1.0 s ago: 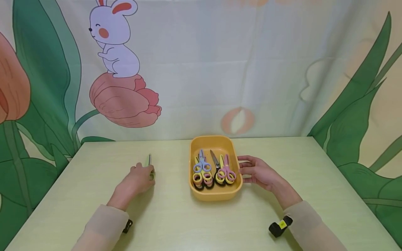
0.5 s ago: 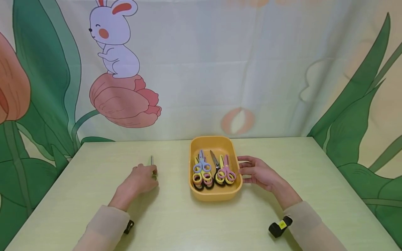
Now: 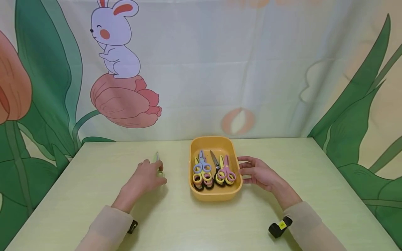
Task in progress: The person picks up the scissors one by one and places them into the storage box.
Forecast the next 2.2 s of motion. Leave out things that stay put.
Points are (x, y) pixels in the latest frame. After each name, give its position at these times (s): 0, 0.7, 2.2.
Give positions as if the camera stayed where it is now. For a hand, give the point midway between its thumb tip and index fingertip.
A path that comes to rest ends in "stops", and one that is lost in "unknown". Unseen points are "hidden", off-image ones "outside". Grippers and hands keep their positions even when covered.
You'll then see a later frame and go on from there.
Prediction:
light green scissors: (158, 164) (177, 156) (205, 156)
left hand: (163, 170) (180, 163) (206, 166)

